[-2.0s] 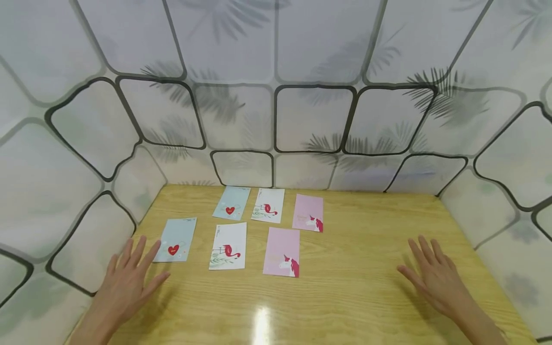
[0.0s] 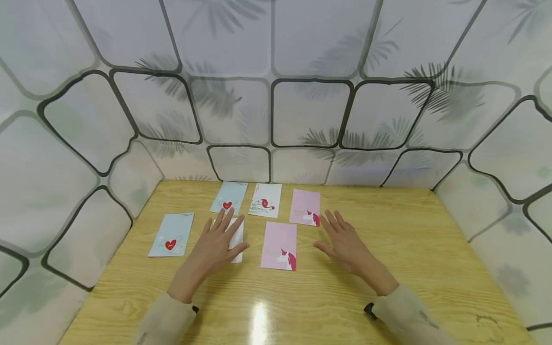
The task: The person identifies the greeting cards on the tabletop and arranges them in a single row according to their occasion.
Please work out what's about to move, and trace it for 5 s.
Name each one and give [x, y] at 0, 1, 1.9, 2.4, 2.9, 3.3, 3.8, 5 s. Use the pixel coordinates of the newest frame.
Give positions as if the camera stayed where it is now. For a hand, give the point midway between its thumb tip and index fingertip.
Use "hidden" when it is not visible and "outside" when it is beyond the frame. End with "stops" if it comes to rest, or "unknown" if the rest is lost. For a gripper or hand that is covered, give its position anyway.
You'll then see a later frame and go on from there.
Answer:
pink unicorn greeting card: [279, 245] [279, 245] [278, 245] [279, 251] [295, 244] [322, 237] [361, 231] [392, 259]
left hand: [245, 229] [269, 229] [275, 231] [273, 224] [286, 217] [313, 209] [348, 201] [368, 240]
right hand: [318, 230] [291, 230] [288, 232] [294, 231] [312, 221] [340, 213] [378, 205] [396, 235]

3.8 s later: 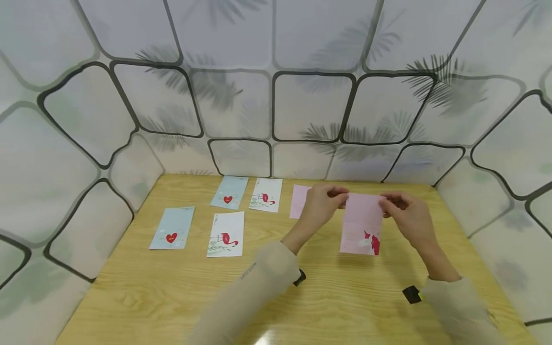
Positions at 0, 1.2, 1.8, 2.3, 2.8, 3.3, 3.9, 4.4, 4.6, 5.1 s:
pink unicorn greeting card: [362, 224] [392, 253] [396, 258] stops
left hand: [349, 195] [368, 234] [377, 243] [377, 243] [370, 227] [316, 188] [287, 178] [292, 185] [295, 188] [299, 192]
right hand: [378, 198] [396, 229] [402, 235] [405, 236] [405, 222] [377, 196] [344, 184] [324, 188] [317, 190] [313, 193]

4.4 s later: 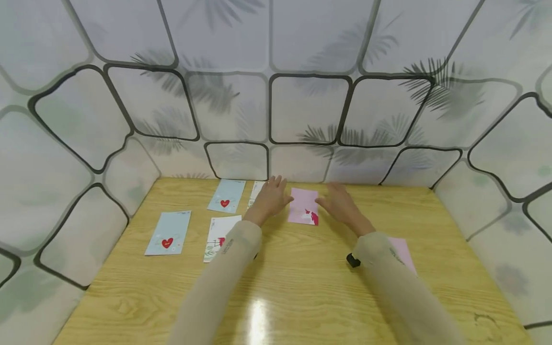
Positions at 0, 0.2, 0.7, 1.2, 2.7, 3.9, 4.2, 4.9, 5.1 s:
pink unicorn greeting card: [304, 206] [304, 206] [304, 206] [305, 207] [306, 221] [332, 237] [344, 246] [357, 256] [356, 256]
left hand: [289, 188] [292, 191] [297, 195] [299, 199] [302, 209] [318, 206] [327, 213] [339, 226] [339, 226]
right hand: [322, 191] [314, 193] [311, 196] [310, 200] [314, 209] [345, 209] [355, 216] [366, 228] [365, 229]

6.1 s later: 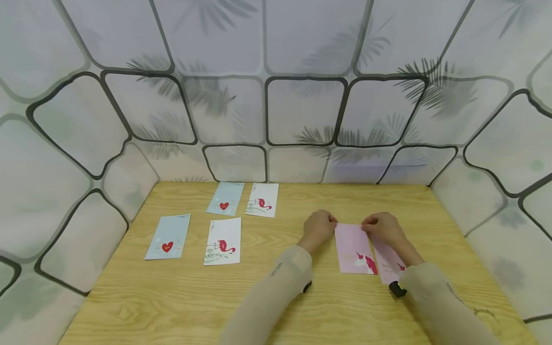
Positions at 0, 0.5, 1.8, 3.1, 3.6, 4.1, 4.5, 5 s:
left hand: [335, 225] [334, 228] [335, 227] [250, 197] [215, 203] [214, 217] [216, 223] [217, 228]
right hand: [361, 227] [361, 231] [363, 233] [325, 198] [288, 207] [256, 215] [240, 220] [236, 228]

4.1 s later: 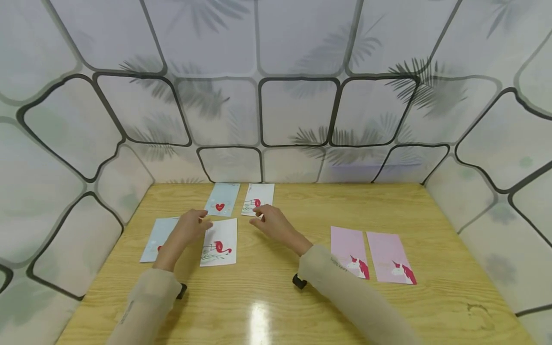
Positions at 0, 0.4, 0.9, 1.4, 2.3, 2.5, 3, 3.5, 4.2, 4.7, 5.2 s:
white flamingo greeting card: [219, 242] [219, 242] [219, 243] [219, 242] [219, 242] [223, 242] [229, 240] [250, 238] [275, 237] [289, 238] [299, 237]
left hand: [210, 218] [211, 224] [213, 229] [213, 229] [210, 222] [210, 220] [218, 214] [237, 209] [263, 207] [276, 208] [285, 209]
right hand: [252, 215] [235, 221] [231, 229] [231, 228] [231, 223] [233, 219] [244, 216] [265, 211] [291, 210] [304, 210] [313, 211]

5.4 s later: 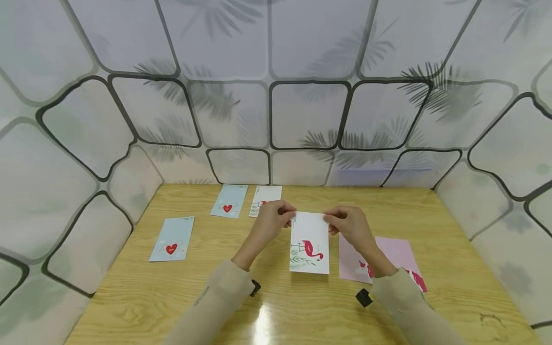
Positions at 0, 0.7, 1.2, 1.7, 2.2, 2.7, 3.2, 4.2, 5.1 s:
left hand: [296, 213] [299, 218] [300, 220] [301, 224] [301, 225] [301, 226] [300, 227] [298, 222] [256, 186]
right hand: [323, 216] [326, 221] [326, 224] [326, 227] [326, 229] [327, 230] [327, 231] [327, 226] [292, 195]

